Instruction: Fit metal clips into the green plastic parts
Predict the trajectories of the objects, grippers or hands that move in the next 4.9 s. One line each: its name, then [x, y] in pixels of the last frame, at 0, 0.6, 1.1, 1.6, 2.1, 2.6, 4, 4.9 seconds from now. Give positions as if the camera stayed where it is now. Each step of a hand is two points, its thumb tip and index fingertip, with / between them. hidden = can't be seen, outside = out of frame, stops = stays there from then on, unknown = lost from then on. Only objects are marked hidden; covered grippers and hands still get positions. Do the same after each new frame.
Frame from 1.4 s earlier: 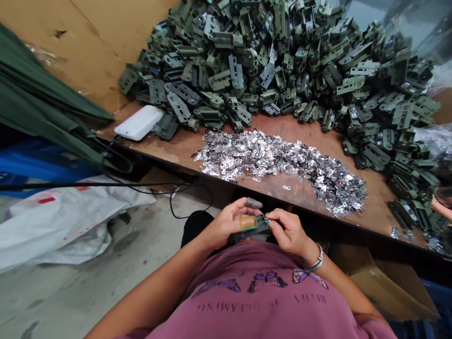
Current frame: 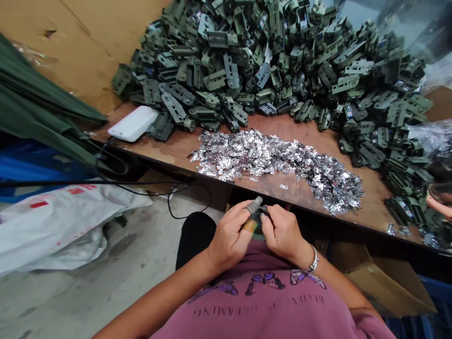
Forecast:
green plastic part: [257, 218] [257, 218] [255, 212] [249, 223] [248, 220] [247, 219] [227, 236] hidden
small metal clip: [284, 186] [284, 186] [284, 186] [283, 186] [248, 219] hidden hidden hidden
left hand: [251, 222]/[263, 204] [251, 226]/[262, 222] [253, 215]/[261, 207] [255, 220]/[255, 205] [255, 225]/[255, 219] [253, 226]/[253, 219] [242, 212]/[242, 221] [251, 204]/[248, 213]
right hand: [263, 218]/[261, 221] [262, 215]/[260, 222] [269, 209]/[267, 220] [285, 189]/[286, 194] [255, 220]/[249, 220] [255, 221]/[246, 221] [281, 214]/[277, 212] [234, 121]/[235, 120]

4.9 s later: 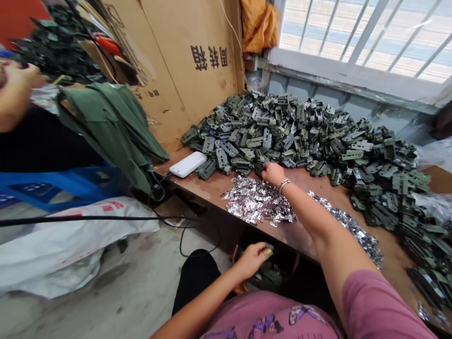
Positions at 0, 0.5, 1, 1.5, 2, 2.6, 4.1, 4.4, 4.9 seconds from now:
green plastic part: [261, 169] [278, 235] [275, 247] [279, 247] [281, 259] [276, 263] [260, 254] [269, 256] [267, 256]
small metal clip: hidden hidden hidden [308, 233] [296, 254] hidden hidden hidden hidden
small metal clip: hidden hidden hidden hidden hidden hidden [275, 224] [274, 245] hidden
left hand: [272, 251]/[266, 260] [275, 240]/[281, 230] [289, 255]/[278, 250] [288, 257]/[280, 247] [288, 269]/[286, 252] [286, 276]/[284, 260] [268, 243]/[266, 241] [276, 256]/[276, 244] [270, 265]/[267, 257]
right hand: [264, 172]/[264, 172] [291, 223]/[290, 234] [318, 228]/[318, 231] [310, 233]/[309, 235] [298, 257]/[294, 259] [295, 267]/[285, 263] [279, 226]/[278, 228] [277, 247]/[277, 245] [277, 256]/[269, 255]

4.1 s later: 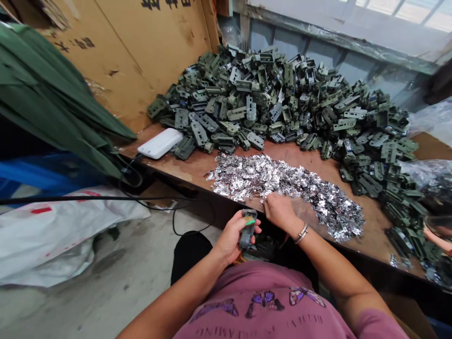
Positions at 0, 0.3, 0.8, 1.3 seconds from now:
green plastic part: [247, 230] [256, 231] [255, 231] [248, 234]
small metal clip: [263, 200] [261, 220] hidden hidden
left hand: [255, 219]/[253, 217] [264, 230]/[263, 219] [259, 239]/[255, 231] [253, 235]/[248, 244]
right hand: [267, 202]/[267, 204] [264, 221]/[265, 220] [264, 230]/[256, 229] [272, 239]/[267, 233]

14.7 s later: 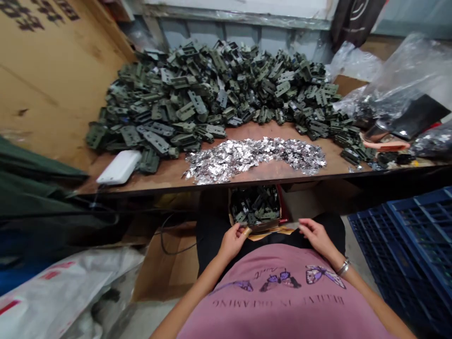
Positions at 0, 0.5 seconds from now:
left hand: [250, 230]/[248, 233] [279, 232]/[275, 234]
right hand: [299, 226]/[296, 222] [275, 229]/[271, 233]

